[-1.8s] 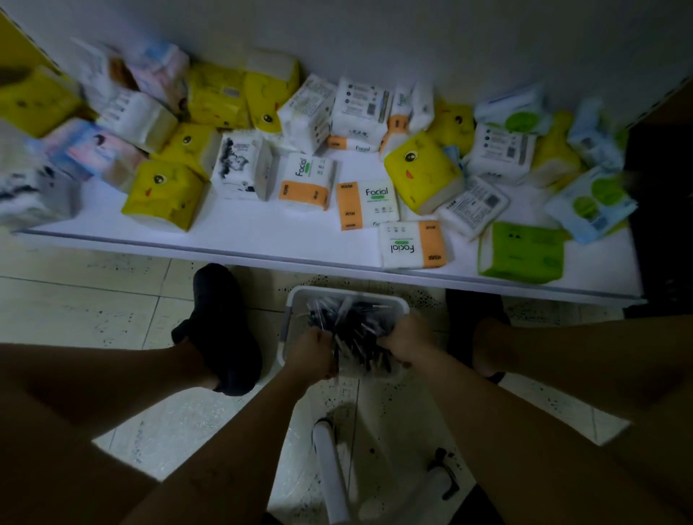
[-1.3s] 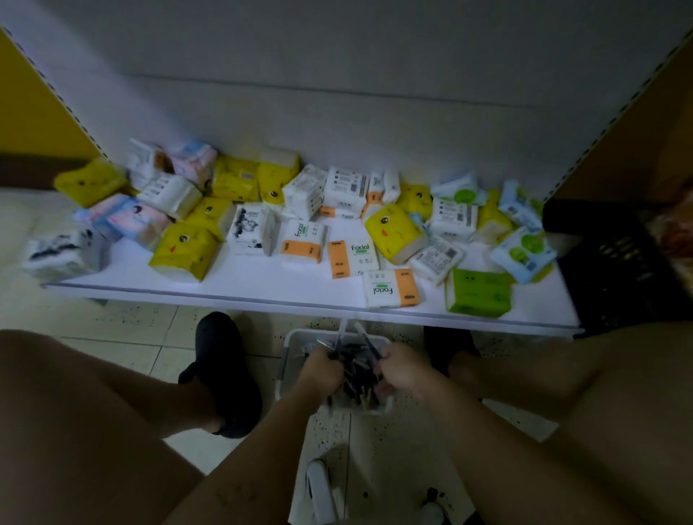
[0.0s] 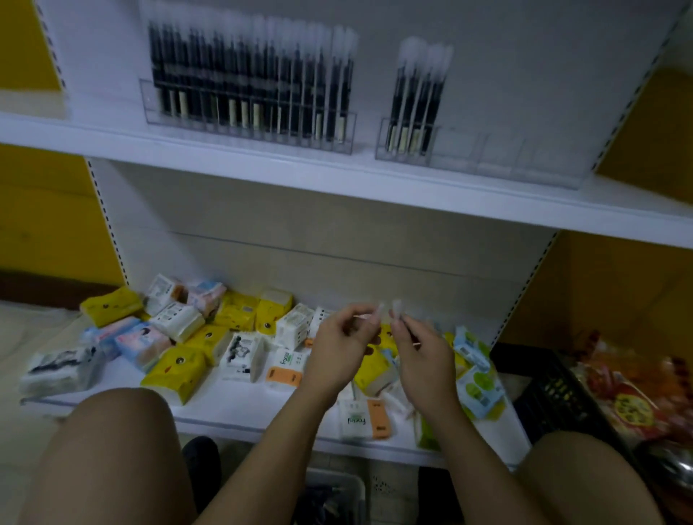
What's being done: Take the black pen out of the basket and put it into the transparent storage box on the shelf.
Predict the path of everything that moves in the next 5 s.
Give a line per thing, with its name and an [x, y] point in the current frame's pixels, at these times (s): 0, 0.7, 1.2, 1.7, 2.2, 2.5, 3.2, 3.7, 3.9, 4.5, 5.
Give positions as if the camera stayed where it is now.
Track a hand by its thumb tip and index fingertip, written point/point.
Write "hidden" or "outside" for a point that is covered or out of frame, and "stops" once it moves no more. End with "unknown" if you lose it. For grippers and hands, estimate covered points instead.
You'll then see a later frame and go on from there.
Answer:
black pen with clear cap: [374, 320] [426, 181] [445, 62] [442, 44] [437, 63] [432, 87] [432, 94] [432, 94] [432, 94] hidden hidden
black pen with clear cap: [398, 320] [473, 188] [478, 83] [458, 76] [443, 96] [443, 96] [443, 96] [443, 96] [443, 96] hidden hidden
left hand: [379, 314]/[383, 311] [457, 120]/[461, 90] [476, 4]/outside outside outside [458, 34]/[455, 21] [450, 41]/[448, 13] [410, 146]/[411, 123] [373, 234]/[372, 214] [338, 401]/[332, 372] [311, 468]/[305, 451]
right hand: [393, 320]/[385, 332] [460, 128]/[469, 119] [499, 25]/outside [473, 29]/outside [450, 70]/[449, 17] [447, 92]/[464, 14] [444, 109]/[482, 28] [428, 163]/[438, 112] [395, 249]/[397, 212] [342, 408]/[348, 370] [330, 482]/[328, 467]

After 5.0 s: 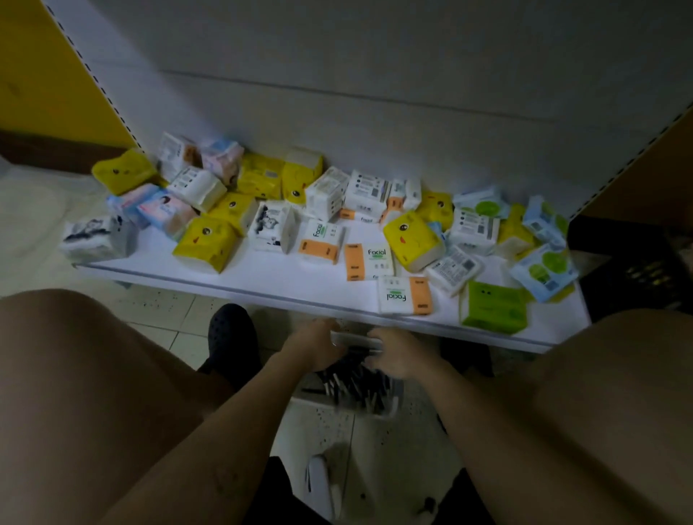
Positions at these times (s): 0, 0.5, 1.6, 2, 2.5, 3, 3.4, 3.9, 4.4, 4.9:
black pen with cream end: hidden hidden [327, 371] [332, 374] [342, 348] [383, 305] [409, 262] outside hidden hidden
black pen with cream end: hidden hidden hidden [368, 374] [384, 346] [407, 307] [456, 235] outside hidden hidden
left hand: [345, 347]/[339, 329] [350, 388]/[342, 390] [330, 361]/[332, 371] [338, 363]/[337, 375] [348, 342]/[351, 346] [388, 300]/[387, 309] [432, 209]/[434, 216] outside unknown
right hand: [364, 361]/[363, 345] [387, 375]/[392, 381] [363, 405]/[366, 411] [370, 377]/[370, 377] [380, 340]/[377, 350] [400, 307]/[395, 311] [443, 231]/[440, 245] outside unknown

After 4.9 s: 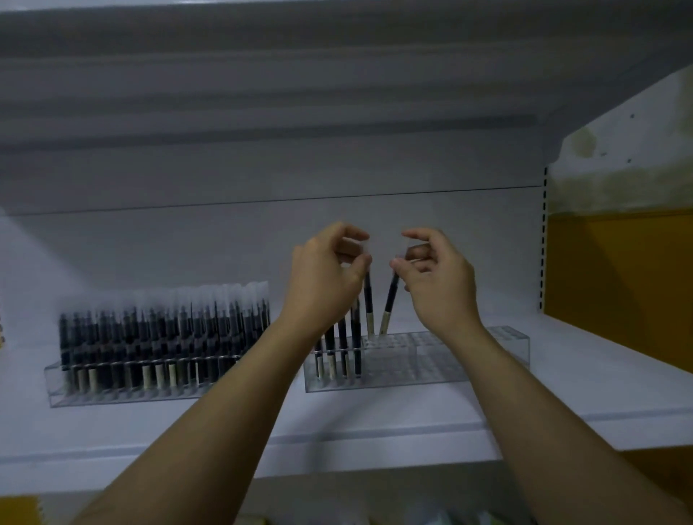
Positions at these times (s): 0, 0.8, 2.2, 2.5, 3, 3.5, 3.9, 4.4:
black pen with cream end: [368, 289] [365, 307] [366, 321] [366, 321] [366, 321] hidden hidden hidden
black pen with cream end: [391, 292] [378, 320] [378, 320] [378, 320] [378, 320] hidden hidden hidden
left hand: [368, 250]/[367, 236] [365, 273]/[365, 264] [356, 347]/[355, 299] [341, 467]/[338, 419] outside outside outside outside
right hand: [393, 255]/[401, 233] [373, 306]/[368, 265] [366, 363]/[369, 292] [342, 474]/[351, 402] outside outside outside outside

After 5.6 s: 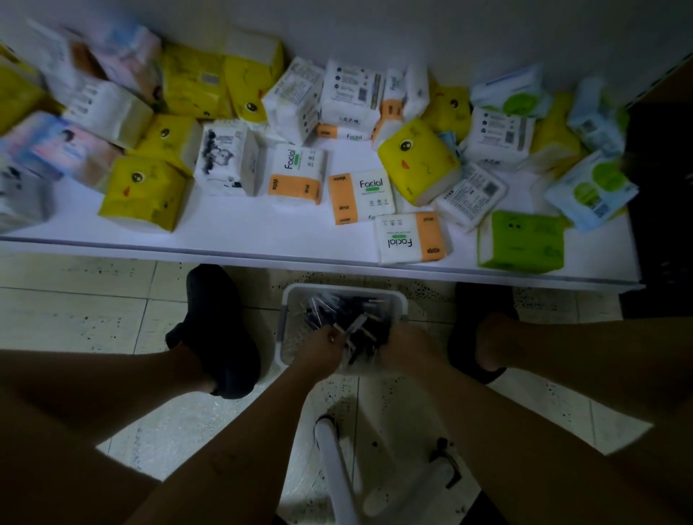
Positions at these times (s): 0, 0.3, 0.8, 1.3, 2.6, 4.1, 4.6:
black pen with cream end: [346, 333] [347, 318] [351, 271] [393, 216] hidden hidden hidden
black pen with clear cap: [379, 346] [395, 333] [416, 299] [463, 212] hidden hidden hidden
left hand: [344, 333]/[346, 341] [348, 331]/[351, 336] [351, 275]/[363, 284] [418, 192]/[425, 194] unknown
right hand: [382, 347]/[389, 347] [404, 326]/[402, 337] [423, 321]/[407, 317] [482, 239]/[452, 235] unknown

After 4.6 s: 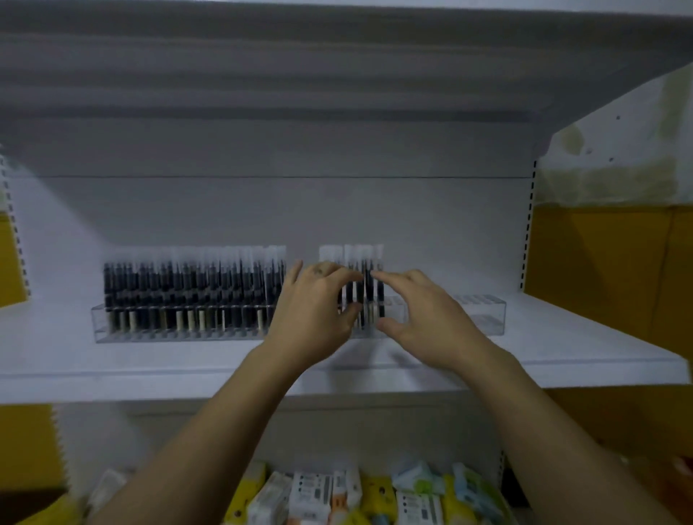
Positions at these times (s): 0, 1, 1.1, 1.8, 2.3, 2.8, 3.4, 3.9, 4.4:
left hand: [362, 298]/[364, 267] outside outside outside outside outside outside outside outside
right hand: [374, 312]/[370, 261] outside outside outside outside outside outside outside outside

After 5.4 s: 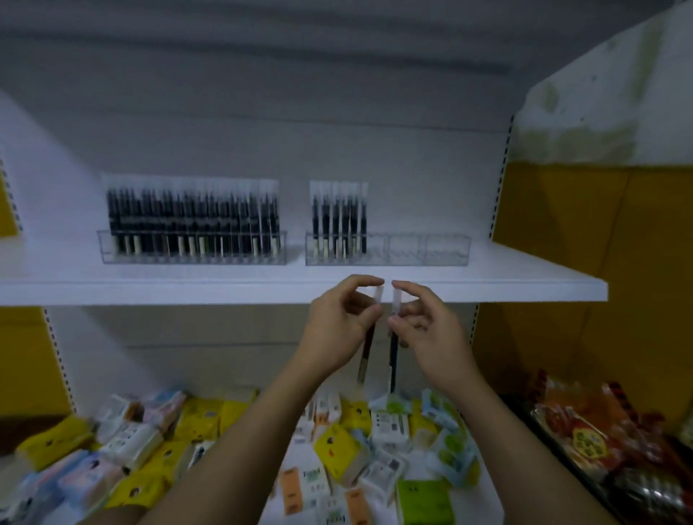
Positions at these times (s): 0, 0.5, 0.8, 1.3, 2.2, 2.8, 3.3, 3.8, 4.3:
black pen with cream end: [369, 334] [382, 234] [370, 188] [360, 200] [358, 216] [358, 216] hidden hidden hidden
black pen with clear cap: [394, 340] [398, 244] [392, 200] [374, 200] [367, 215] [367, 215] hidden hidden hidden
left hand: [380, 307]/[384, 284] [390, 205]/[392, 183] [379, 159]/[381, 140] [370, 172]/[369, 161] [357, 186]/[358, 167] [337, 285]/[338, 265] [302, 415]/[300, 389] outside outside
right hand: [389, 316]/[390, 283] [395, 222]/[403, 191] [394, 174]/[404, 147] [375, 175]/[382, 153] [369, 215]/[376, 162] [351, 282]/[347, 260] [312, 434]/[311, 400] outside outside

